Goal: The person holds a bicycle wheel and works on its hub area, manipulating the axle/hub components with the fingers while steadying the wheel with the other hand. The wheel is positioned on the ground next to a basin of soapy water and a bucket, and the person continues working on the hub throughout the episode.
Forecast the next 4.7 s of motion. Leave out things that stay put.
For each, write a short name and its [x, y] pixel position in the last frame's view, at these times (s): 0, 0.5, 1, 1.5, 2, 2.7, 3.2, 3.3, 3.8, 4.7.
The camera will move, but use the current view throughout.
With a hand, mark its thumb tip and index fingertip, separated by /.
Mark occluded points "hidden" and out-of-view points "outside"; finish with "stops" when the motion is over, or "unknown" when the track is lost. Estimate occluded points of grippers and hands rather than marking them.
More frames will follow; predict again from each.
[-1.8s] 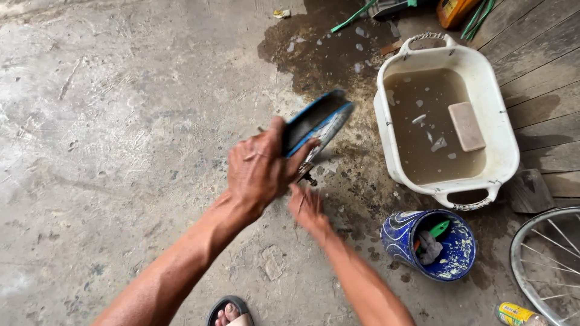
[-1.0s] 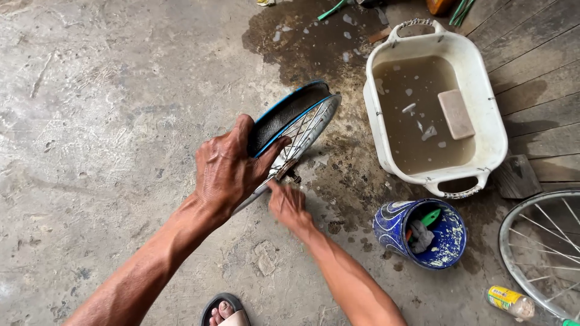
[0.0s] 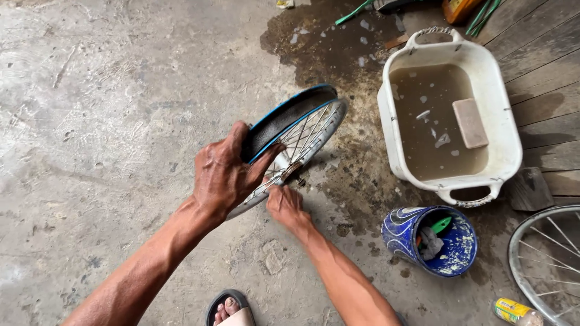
small spoked bicycle wheel with blue-edged rim: [283, 154] [276, 154] [277, 155] [281, 153] [282, 152] [287, 149] [295, 153] [291, 150] [289, 149] [284, 150]
left hand: [278, 146]/[247, 146] [264, 146]/[232, 148] [267, 145]/[237, 146] [273, 144]/[245, 139] [275, 142]/[248, 138] [288, 135]/[264, 130] [302, 153]/[278, 137] [301, 147]/[275, 133] [299, 136]/[274, 129] [284, 140]/[258, 136]
right hand: [267, 193]/[272, 203] [274, 196]/[271, 174] [267, 195]/[267, 184] [280, 194]/[266, 170] [280, 189]/[276, 179] [286, 192]/[273, 166] [291, 184]/[301, 191] [286, 187]/[284, 190] [278, 200]/[270, 169] [259, 199]/[261, 187]

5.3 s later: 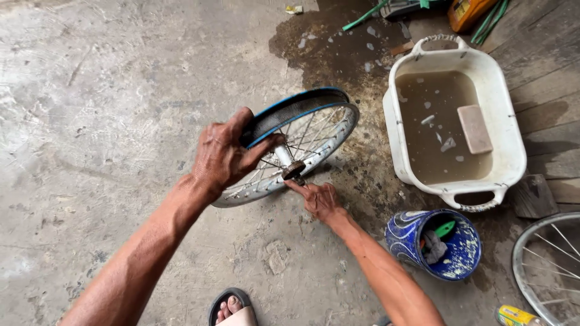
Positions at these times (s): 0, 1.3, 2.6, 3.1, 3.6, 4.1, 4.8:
left hand: [279, 139]/[250, 137] [325, 134]/[306, 117] [316, 131]/[304, 116] [315, 131]/[306, 112] [321, 141]/[319, 120] [323, 138]/[325, 117] [313, 124]/[305, 105]
right hand: [304, 188]/[279, 173] [286, 186]/[284, 168] [278, 193]/[276, 168] [290, 194]/[275, 172] [292, 193]/[294, 191] [281, 181]/[278, 181] [269, 200]/[265, 173]

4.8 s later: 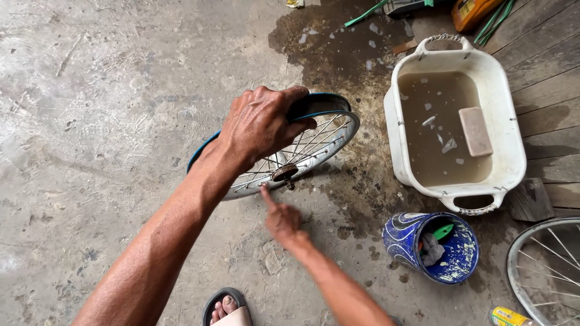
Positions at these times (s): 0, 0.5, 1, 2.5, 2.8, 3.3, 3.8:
small spoked bicycle wheel with blue-edged rim: [275, 149] [275, 151] [273, 152] [276, 152] [275, 151] [272, 156] [272, 166]
left hand: [313, 124]/[305, 104] [313, 130]/[305, 109] [305, 130]/[297, 108] [304, 123]/[294, 108] [305, 121]/[293, 106] [296, 135]/[286, 119] [271, 162]/[263, 133]
right hand: [266, 199]/[262, 172] [261, 183]/[261, 184] [267, 194]/[265, 170] [279, 182]/[277, 167] [275, 185]/[275, 169] [266, 199]/[263, 171] [284, 187]/[281, 162]

